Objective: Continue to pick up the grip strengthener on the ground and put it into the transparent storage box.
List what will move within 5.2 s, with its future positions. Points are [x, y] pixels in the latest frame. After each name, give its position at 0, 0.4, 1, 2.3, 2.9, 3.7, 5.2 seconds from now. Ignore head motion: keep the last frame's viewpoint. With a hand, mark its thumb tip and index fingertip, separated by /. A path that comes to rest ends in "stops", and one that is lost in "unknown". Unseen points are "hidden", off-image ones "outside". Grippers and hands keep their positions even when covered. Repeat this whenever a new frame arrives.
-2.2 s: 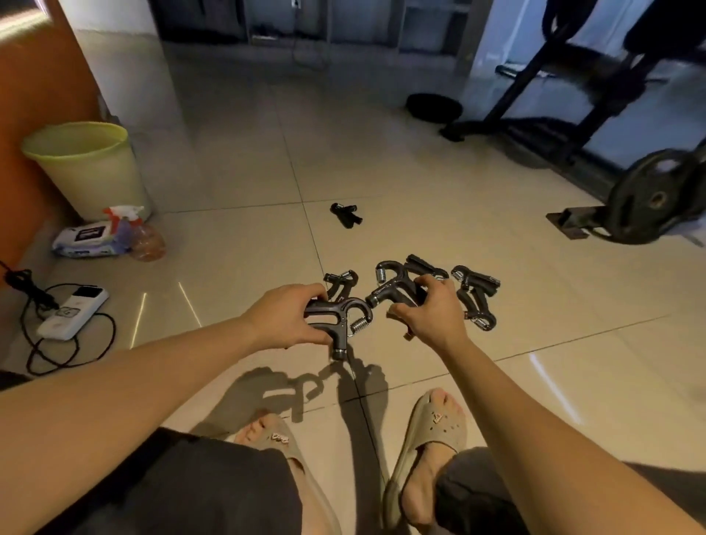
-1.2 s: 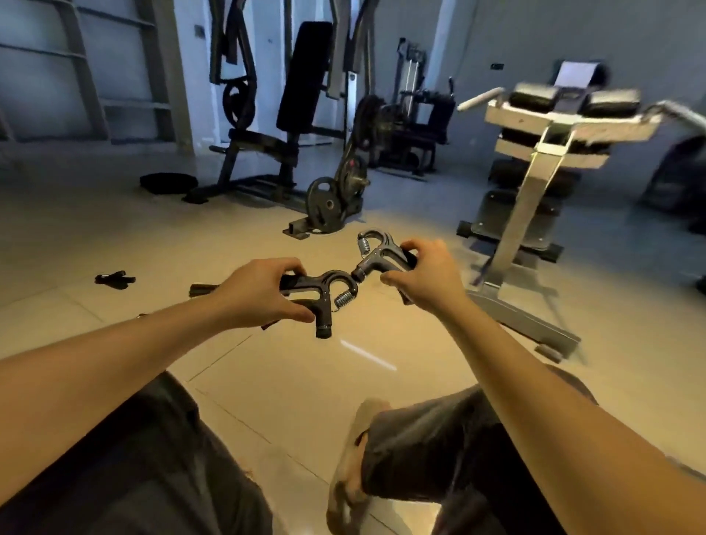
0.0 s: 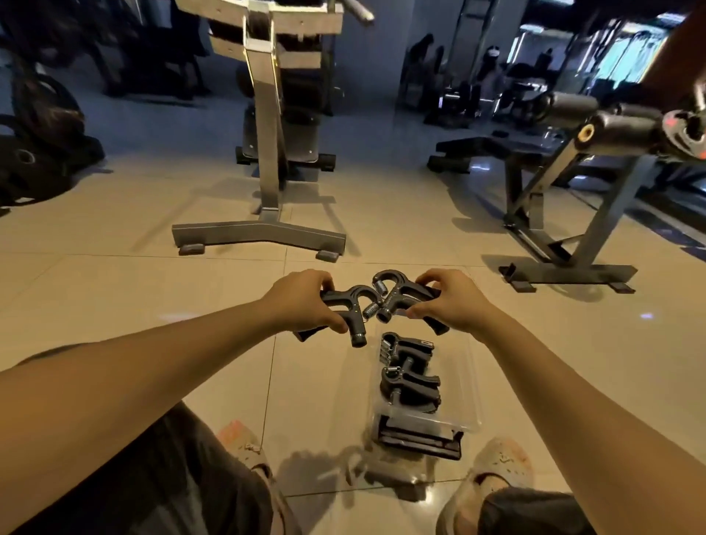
black and gray grip strengthener: [345, 308] [372, 298] [386, 299] [385, 282] [415, 288] [404, 284] [408, 371]
black and gray grip strengthener: [403, 297] [415, 295] [407, 337] stops
left hand: [351, 324]/[336, 293] [374, 317]/[360, 295] [385, 315]/[374, 299] [388, 300]/[371, 287] [411, 266]/[400, 262] [380, 284]/[375, 280] [384, 372]/[385, 324]
right hand: [406, 313]/[414, 285] [417, 309]/[422, 288] [415, 345]/[415, 329] [405, 280]/[405, 289] [417, 267]/[415, 270] [400, 308]/[412, 295] [409, 385]/[416, 367]

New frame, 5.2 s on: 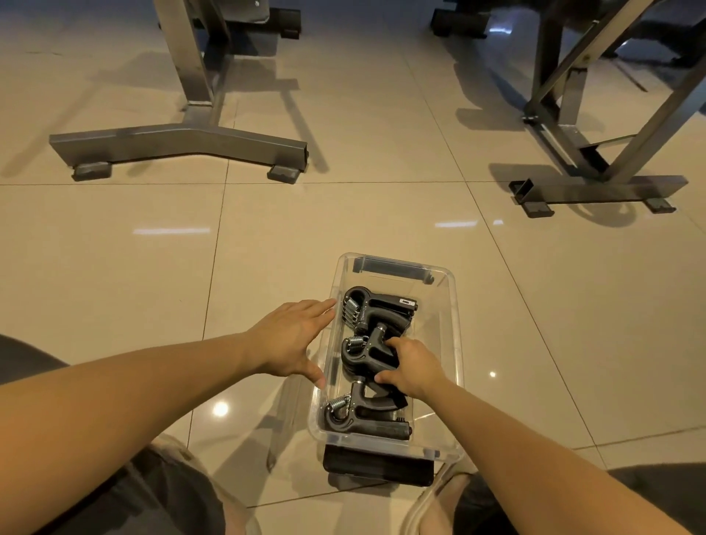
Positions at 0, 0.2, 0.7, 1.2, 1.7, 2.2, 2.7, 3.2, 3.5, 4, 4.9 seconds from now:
left hand: [331, 383]/[339, 302] [327, 380]/[328, 305] [181, 388]/[178, 352] outside unknown
right hand: [372, 376]/[385, 346] [369, 357]/[391, 329] [212, 335]/[233, 317] outside outside outside outside outside outside outside unknown

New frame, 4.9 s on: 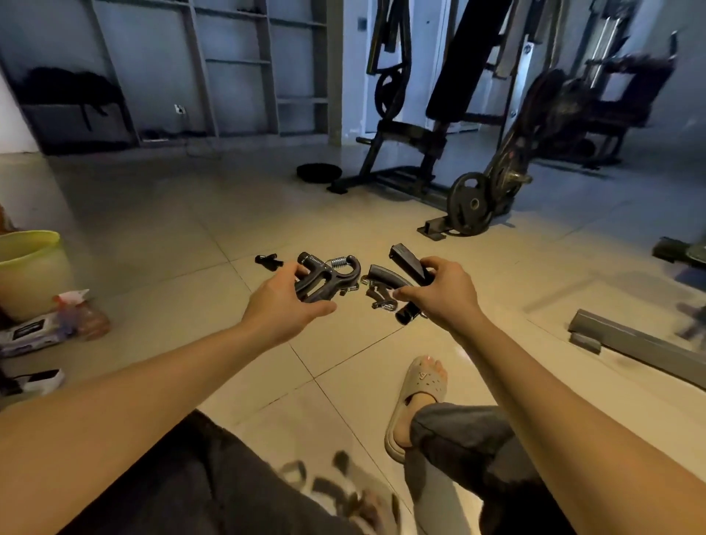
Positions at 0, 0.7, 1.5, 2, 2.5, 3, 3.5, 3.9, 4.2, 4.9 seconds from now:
black and gray grip strengthener: [325, 278] outside hidden outside outside outside outside outside outside outside
black and gray grip strengthener: [404, 282] outside hidden hidden outside outside outside outside outside outside
left hand: [338, 304]/[312, 280] outside unknown
right hand: [394, 291]/[414, 263] outside unknown

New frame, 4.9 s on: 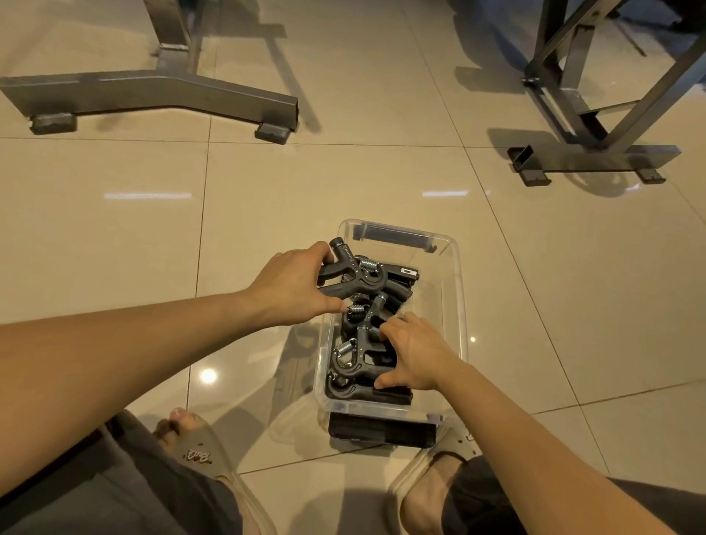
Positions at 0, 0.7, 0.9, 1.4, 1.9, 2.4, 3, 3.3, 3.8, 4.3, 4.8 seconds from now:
black and gray grip strengthener: [349, 275] [347, 284] [343, 283] [343, 284] [341, 287] [344, 290] [352, 291] [372, 282] [389, 320] [383, 284] [385, 276]
black and gray grip strengthener: [365, 355] [361, 374] [362, 372] [363, 375] [368, 368] [364, 377] stops
left hand: [351, 304]/[332, 266] [348, 317]/[330, 278] [344, 318]/[326, 279] [343, 317]/[325, 278] [341, 321]/[323, 282] [343, 324]/[327, 284] [351, 324]/[334, 285] [377, 320]/[358, 278] [375, 297]/[378, 299] [377, 250]/[369, 265] [359, 241]/[356, 238]
right hand: [371, 383]/[382, 340] [375, 370]/[377, 355] [377, 365]/[378, 353] [379, 364]/[378, 355] [387, 371]/[386, 352] [384, 364]/[380, 350] [380, 347]/[386, 334] [406, 269]/[398, 275] [406, 260]/[397, 260] [398, 280]/[395, 271] [407, 273]/[408, 264]

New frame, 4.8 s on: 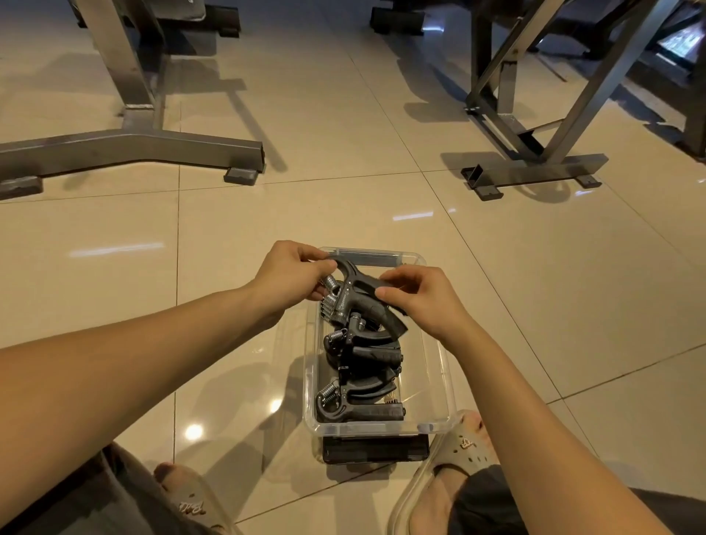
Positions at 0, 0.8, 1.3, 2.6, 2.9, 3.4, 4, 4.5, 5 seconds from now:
black and gray grip strengthener: [360, 296] [353, 290] [349, 294] [351, 312] stops
left hand: [331, 265]/[328, 262] [326, 345]/[325, 274] [320, 352]/[323, 272] [170, 398]/[157, 338] outside unknown
right hand: [379, 290]/[379, 282] [370, 305]/[379, 278] [365, 303]/[372, 277] [163, 303]/[187, 282] outside unknown

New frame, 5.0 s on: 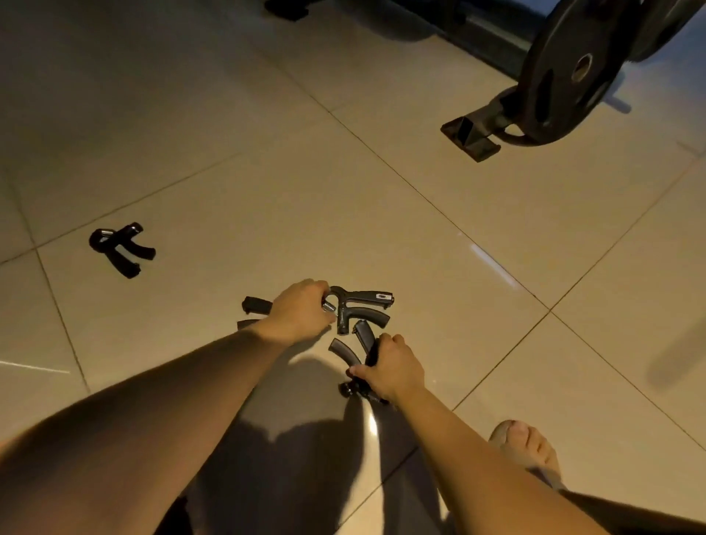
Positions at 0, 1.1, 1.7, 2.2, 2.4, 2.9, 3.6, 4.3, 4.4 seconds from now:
black grip strengthener with counter: [355, 307] [357, 298] [388, 404] hidden hidden hidden hidden hidden hidden
black and gray grip strengthener: [360, 362] [419, 349] [535, 469] hidden hidden hidden hidden hidden hidden
left hand: [335, 313]/[329, 295] [369, 314]/[350, 294] [415, 495]/[382, 425] unknown
right hand: [348, 365]/[377, 348] [405, 355]/[433, 341] [494, 466]/[546, 449] unknown

